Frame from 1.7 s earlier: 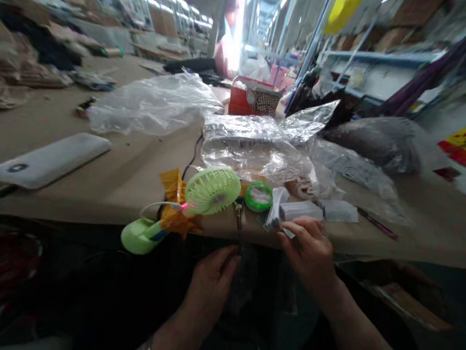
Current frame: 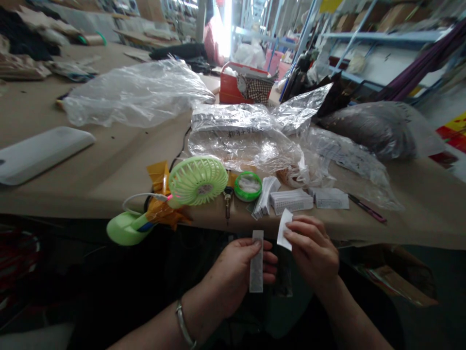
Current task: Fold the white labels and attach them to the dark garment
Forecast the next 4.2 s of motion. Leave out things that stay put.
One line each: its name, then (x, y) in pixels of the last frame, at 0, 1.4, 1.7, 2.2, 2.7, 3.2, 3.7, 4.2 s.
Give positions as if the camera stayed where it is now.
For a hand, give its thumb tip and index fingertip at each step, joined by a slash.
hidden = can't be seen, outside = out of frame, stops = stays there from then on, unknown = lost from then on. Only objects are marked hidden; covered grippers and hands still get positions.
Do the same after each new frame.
white label: (256, 262) (255, 273) (252, 288) (248, 275) (246, 281) (245, 283) (240, 279) (224, 258)
white label: (285, 229) (255, 273) hidden hidden hidden hidden hidden hidden
white label: hidden (331, 214) (259, 269) (248, 275) (246, 281) (245, 283) (240, 279) hidden
left hand: (266, 241)/(271, 246) (269, 251)/(270, 258) (272, 261)/(276, 258) (256, 248)/(260, 257) (258, 257)/(263, 275) (259, 260)/(261, 271) (253, 257)/(256, 270) (226, 241)/(232, 244)
right hand: (289, 238)/(282, 238) (338, 228)/(332, 224) (272, 278)/(263, 281) (257, 280)/(249, 283) (267, 255)/(260, 239) (258, 258)/(251, 239) (247, 248)/(250, 255) (231, 237)/(233, 243)

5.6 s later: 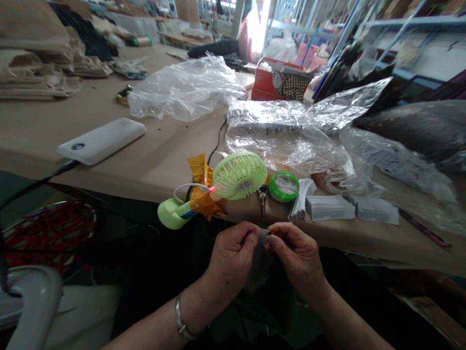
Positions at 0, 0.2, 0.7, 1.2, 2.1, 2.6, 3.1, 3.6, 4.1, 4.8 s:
white label: hidden hidden hidden (308, 213) (286, 266) (289, 268) (292, 282) (287, 278) (283, 280) (279, 280)
white label: hidden hidden hidden hidden hidden (328, 233) (293, 275) (287, 278) (283, 280) hidden
white label: hidden hidden hidden hidden hidden hidden hidden hidden (376, 229) (280, 280)
left hand: (259, 234)/(265, 243) (259, 241)/(265, 240) (256, 253)/(259, 253) (264, 261)/(268, 262) (298, 246)/(301, 247) (302, 247)/(306, 250) (316, 260)/(317, 261) (303, 252)/(305, 258) (297, 255)/(299, 260) (293, 258)/(293, 257)
right hand: (270, 240)/(268, 238) (289, 238)/(287, 241) (326, 202)/(322, 205) (313, 217)/(307, 216) (328, 232)/(325, 215) (334, 245)/(327, 244) (303, 286)/(294, 290) (358, 250)/(363, 229) (382, 242)/(375, 232) (291, 286)/(281, 286)

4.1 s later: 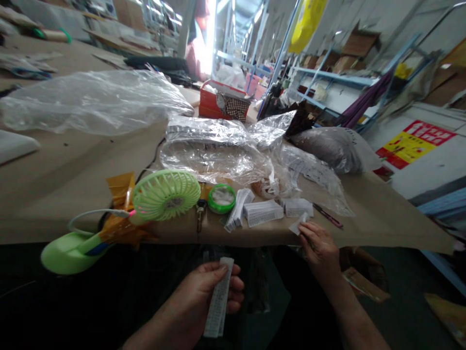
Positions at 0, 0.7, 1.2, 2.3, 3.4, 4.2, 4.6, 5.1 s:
white label: (218, 297) (211, 298) (210, 301) (210, 310) (202, 315) (195, 258) (194, 253) (196, 252)
white label: (298, 226) (212, 298) (210, 301) (210, 310) (202, 315) hidden hidden hidden
left hand: (233, 266)/(236, 271) (225, 271)/(226, 269) (227, 272)/(228, 273) (226, 276)/(231, 287) (222, 280)/(223, 299) (200, 259)/(205, 265) (194, 252)/(201, 258) (192, 248)/(200, 257)
right hand: (302, 236)/(298, 228) (224, 301)/(213, 305) (222, 305)/(208, 308) (226, 279)/(222, 259) (224, 276)/(219, 259) (201, 254)/(203, 259) (201, 249)/(200, 252) (202, 246)/(200, 248)

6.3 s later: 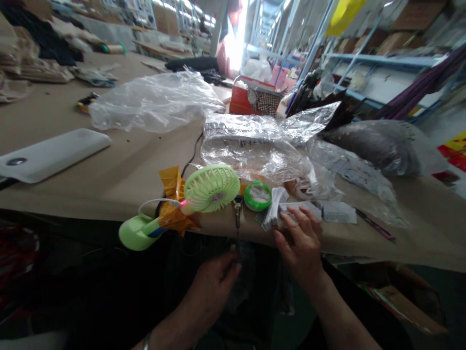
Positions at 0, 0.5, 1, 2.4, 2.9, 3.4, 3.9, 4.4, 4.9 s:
white label: hidden (281, 227) (263, 260) (257, 286) (254, 287) (249, 292) (246, 287) (257, 311) (254, 314)
white label: hidden hidden hidden hidden (332, 228) (256, 278) (246, 287) (257, 311) (254, 314)
left hand: (239, 265)/(245, 259) (258, 267)/(264, 273) (277, 244)/(276, 248) (274, 261)/(277, 267) (269, 263)/(273, 270) (264, 261)/(269, 263) (262, 265)/(263, 269) (278, 295)/(277, 321) (275, 290)/(278, 308)
right hand: (279, 230)/(280, 215) (284, 236)/(279, 237) (282, 280)/(271, 279) (292, 285)/(288, 266) (336, 241)/(333, 231) (265, 293)/(255, 297) (255, 300)/(245, 303) (280, 309)/(253, 278) (268, 297)/(249, 281)

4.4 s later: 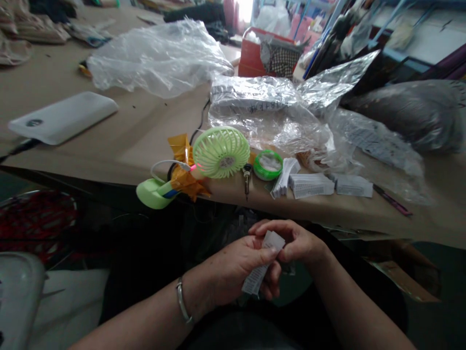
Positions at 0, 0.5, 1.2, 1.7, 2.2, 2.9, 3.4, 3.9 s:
white label: (262, 262) (260, 265) (252, 257) (249, 256) (246, 219) (244, 211) (244, 209) (244, 219)
white label: (262, 262) (260, 265) (252, 257) (249, 256) hidden hidden hidden hidden
left hand: (283, 252)/(280, 271) (280, 248)/(282, 262) (274, 244)/(272, 261) (269, 241)/(267, 255) (248, 222)/(253, 224) (241, 207)/(246, 213) (240, 204)/(246, 209) (241, 213)/(248, 220)
right hand: (284, 262)/(260, 238) (274, 252)/(256, 239) (263, 240)/(254, 223) (259, 229)/(260, 234) (252, 218)/(253, 224) (251, 206)/(249, 211) (250, 204)/(249, 209) (254, 216)/(251, 215)

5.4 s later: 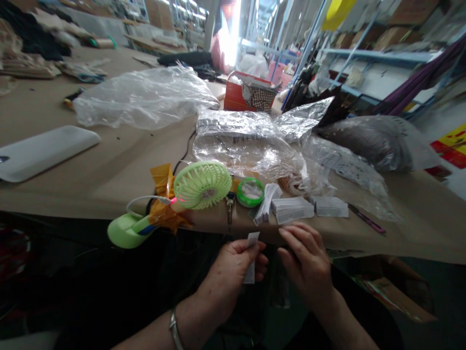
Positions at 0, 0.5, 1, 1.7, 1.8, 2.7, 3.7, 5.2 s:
white label: (251, 259) (250, 270) (248, 281) (249, 278) (247, 277) (242, 279) (240, 299) (227, 284)
white label: hidden (290, 223) (251, 273) (249, 278) (247, 277) hidden hidden hidden
white label: hidden hidden hidden (325, 223) (330, 226) (243, 276) (240, 299) (227, 284)
left hand: (264, 244)/(266, 249) (261, 256)/(263, 261) (262, 256)/(270, 262) (259, 260)/(260, 269) (258, 260)/(259, 269) (250, 258)/(254, 263) (257, 276)/(257, 293) (240, 267)/(246, 277)
right hand: (282, 250)/(277, 234) (297, 231)/(292, 229) (258, 286)/(252, 291) (325, 236)/(323, 221) (333, 237)/(327, 229) (251, 288)/(240, 289) (249, 272)/(245, 260) (243, 258)/(240, 259)

